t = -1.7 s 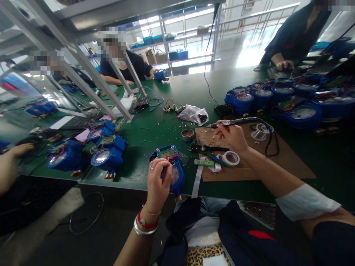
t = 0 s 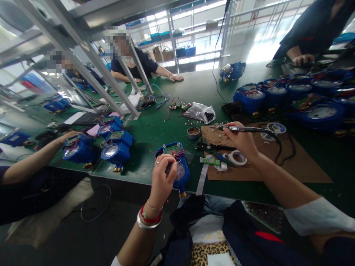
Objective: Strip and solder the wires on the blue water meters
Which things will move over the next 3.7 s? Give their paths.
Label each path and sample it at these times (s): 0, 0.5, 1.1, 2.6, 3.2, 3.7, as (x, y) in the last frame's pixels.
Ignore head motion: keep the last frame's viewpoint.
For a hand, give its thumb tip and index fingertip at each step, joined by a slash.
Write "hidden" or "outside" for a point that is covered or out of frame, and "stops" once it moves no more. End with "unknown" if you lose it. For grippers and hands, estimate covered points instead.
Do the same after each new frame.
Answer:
black soldering iron: (241, 129) (245, 129) (250, 131) (235, 158) stops
right hand: (225, 129)/(227, 127) (227, 129)/(229, 126) (233, 129)/(234, 127) (210, 162)/(210, 156) (214, 161)/(213, 155) (217, 159)/(216, 154)

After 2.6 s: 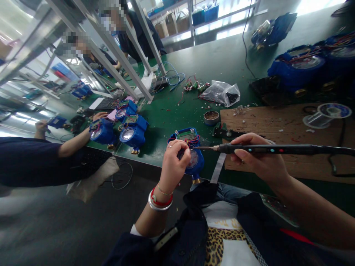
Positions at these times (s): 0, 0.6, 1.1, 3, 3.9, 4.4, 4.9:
black soldering iron: (272, 149) (272, 148) (275, 148) (288, 75) stops
left hand: (187, 150)/(189, 154) (187, 150)/(189, 154) (187, 150)/(190, 153) (186, 156)/(189, 152) (178, 158)/(180, 157) (186, 156)/(186, 152) (178, 150)/(181, 147)
right hand: (233, 152)/(233, 145) (238, 151)/(237, 144) (244, 149)/(243, 142) (263, 88)/(264, 91) (201, 163)/(194, 161) (201, 163)/(193, 159) (188, 155)/(188, 153)

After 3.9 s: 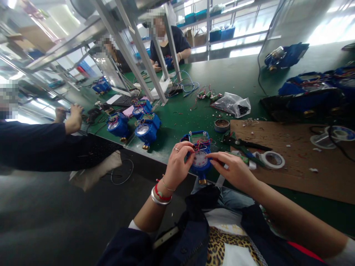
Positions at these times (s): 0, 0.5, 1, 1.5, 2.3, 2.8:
left hand: (192, 154)/(194, 154) (200, 154)/(201, 149) (193, 146)/(196, 144) (195, 147)/(197, 146) (202, 154)/(209, 150) (204, 153)/(206, 154)
right hand: (213, 162)/(206, 159) (213, 162)/(205, 158) (201, 153)/(201, 151) (202, 150)/(204, 150) (210, 152)/(210, 154) (212, 150)/(208, 148)

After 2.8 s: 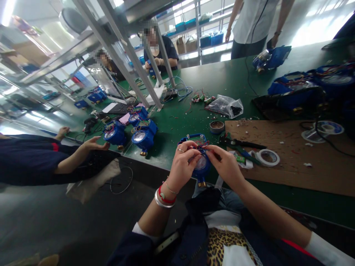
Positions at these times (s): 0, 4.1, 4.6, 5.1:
left hand: (200, 156)/(201, 156) (187, 156)/(188, 153) (187, 156)/(188, 153) (169, 152)/(168, 140)

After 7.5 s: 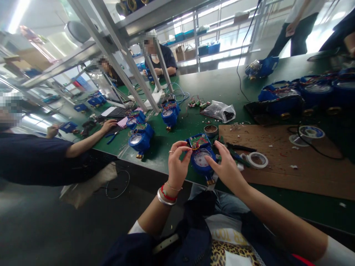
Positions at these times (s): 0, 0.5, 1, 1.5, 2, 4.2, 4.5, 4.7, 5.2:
left hand: (191, 152)/(191, 152) (186, 150)/(187, 151) (200, 155)/(204, 153) (202, 155)/(205, 151) (202, 153)/(205, 148) unknown
right hand: (207, 156)/(215, 142) (198, 149)/(194, 139) (200, 139)/(193, 135) (206, 152)/(205, 152) (208, 148)/(206, 150) unknown

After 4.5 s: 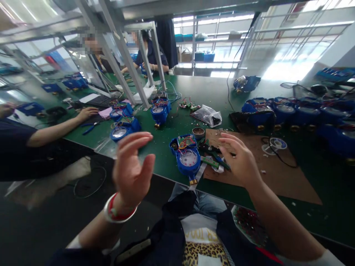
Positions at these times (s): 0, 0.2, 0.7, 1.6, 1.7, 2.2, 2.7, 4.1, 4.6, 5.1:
green and black wire stripper: (214, 151) hidden hidden (211, 146) (216, 147) (207, 162) (204, 160) (201, 162) (210, 164) (204, 161)
left hand: (159, 156)/(162, 145) (175, 158)/(176, 152) (188, 153)/(191, 151) (189, 152)/(191, 151) (189, 151)/(191, 151) (189, 151)/(191, 152) (188, 151)/(190, 152) (188, 152)/(190, 153) (184, 154)/(187, 150) (183, 152)/(186, 150)
right hand: (217, 158)/(214, 153) (201, 156)/(199, 155) (193, 152)/(189, 151) (217, 152)/(218, 148) (221, 149)/(218, 150) (214, 181)/(206, 170) (209, 174)/(203, 170) (203, 174)/(201, 174) (213, 180)/(206, 171) (211, 177)/(202, 169)

